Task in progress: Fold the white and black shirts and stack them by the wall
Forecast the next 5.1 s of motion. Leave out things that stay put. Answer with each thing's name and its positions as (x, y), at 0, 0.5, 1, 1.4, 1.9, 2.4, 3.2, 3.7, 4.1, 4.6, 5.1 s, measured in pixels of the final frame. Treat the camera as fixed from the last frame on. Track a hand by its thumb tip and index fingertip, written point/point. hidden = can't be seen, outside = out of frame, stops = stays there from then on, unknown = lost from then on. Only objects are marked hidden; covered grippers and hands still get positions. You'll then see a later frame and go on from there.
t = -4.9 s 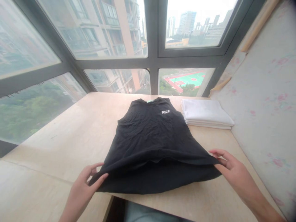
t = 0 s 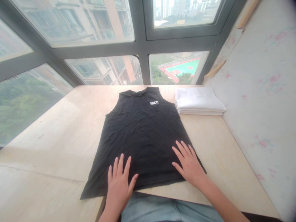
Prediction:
left hand: (134, 173)/(131, 158) (134, 177)/(132, 161) (145, 154)/(142, 142) (150, 155)/(147, 141) (154, 156)/(148, 143) (146, 152)/(145, 140) (210, 199)/(205, 175) (193, 173)/(199, 172) (176, 176)/(183, 173) (151, 179)/(154, 175) (147, 183)/(151, 175)
right hand: (175, 161)/(172, 148) (176, 165)/(174, 151) (164, 133)/(162, 128) (141, 101)/(142, 97) (134, 101)/(138, 96) (141, 109)/(142, 103) (202, 175)/(197, 164) (194, 146)/(191, 138) (167, 114)/(169, 107) (141, 112)/(145, 106) (147, 118)/(145, 113)

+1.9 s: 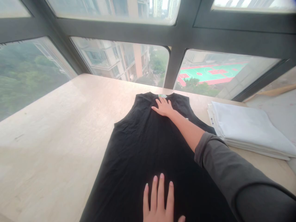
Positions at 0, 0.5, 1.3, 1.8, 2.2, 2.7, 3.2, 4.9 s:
black sleeveless shirt: (155, 154) (155, 154) (151, 163) (153, 166) (151, 167) (148, 168) (148, 164) (150, 158)
left hand: (182, 209)/(172, 183) (172, 204)/(172, 181) outside outside outside outside outside unknown
right hand: (152, 107)/(156, 100) (164, 123)/(166, 114) outside outside/(249, 195) (207, 141)/(206, 129) (167, 129)/(171, 119) (171, 137)/(167, 128) (172, 102)/(172, 96)

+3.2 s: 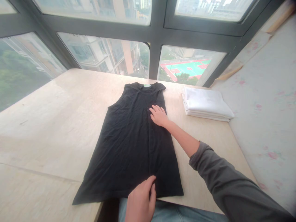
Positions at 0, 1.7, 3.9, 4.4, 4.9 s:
black sleeveless shirt: (138, 142) (140, 139) (159, 144) (161, 144) (161, 143)
right hand: (152, 115)/(150, 109) (155, 90)/(155, 86) (137, 103)/(135, 101) (157, 107)/(154, 105) (158, 111)/(155, 106)

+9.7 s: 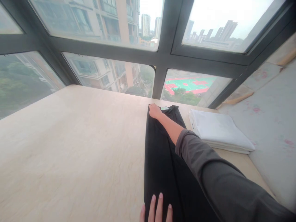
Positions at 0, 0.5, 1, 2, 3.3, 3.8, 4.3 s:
black sleeveless shirt: (169, 163) (174, 168) (177, 186) outside (179, 182) (185, 183) outside
right hand: (148, 111)/(148, 108) (164, 137)/(158, 129) outside outside outside outside outside

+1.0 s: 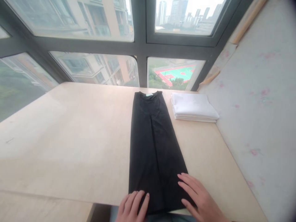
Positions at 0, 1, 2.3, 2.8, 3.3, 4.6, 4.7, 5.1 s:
black sleeveless shirt: (154, 148) (159, 168) (155, 145) (157, 143) (164, 174) (160, 167) stops
right hand: (186, 199)/(178, 184) (218, 207)/(205, 201) (186, 183)/(177, 177) (190, 169)/(184, 164) (222, 177)/(217, 165) (178, 149)/(178, 137) (183, 148)/(183, 139) (179, 150)/(179, 149)

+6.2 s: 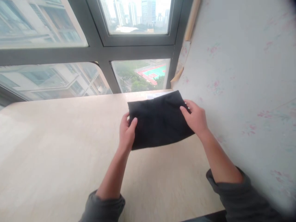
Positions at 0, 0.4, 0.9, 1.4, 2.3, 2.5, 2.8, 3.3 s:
black sleeveless shirt: (160, 120) (165, 101) (166, 102) (164, 102) (167, 103) stops
left hand: (137, 118)/(133, 113) (152, 103)/(149, 100) (154, 105)/(150, 98) (159, 110)/(156, 106) (145, 197)/(143, 211) (149, 196)/(147, 209) (149, 198)/(148, 209) (150, 197)/(150, 207)
right hand: (182, 107)/(182, 101) (181, 95)/(181, 90) (177, 96)/(176, 96) (173, 100)/(174, 97) (154, 195)/(162, 206) (153, 194)/(161, 205) (154, 195)/(162, 206) (154, 197)/(156, 206)

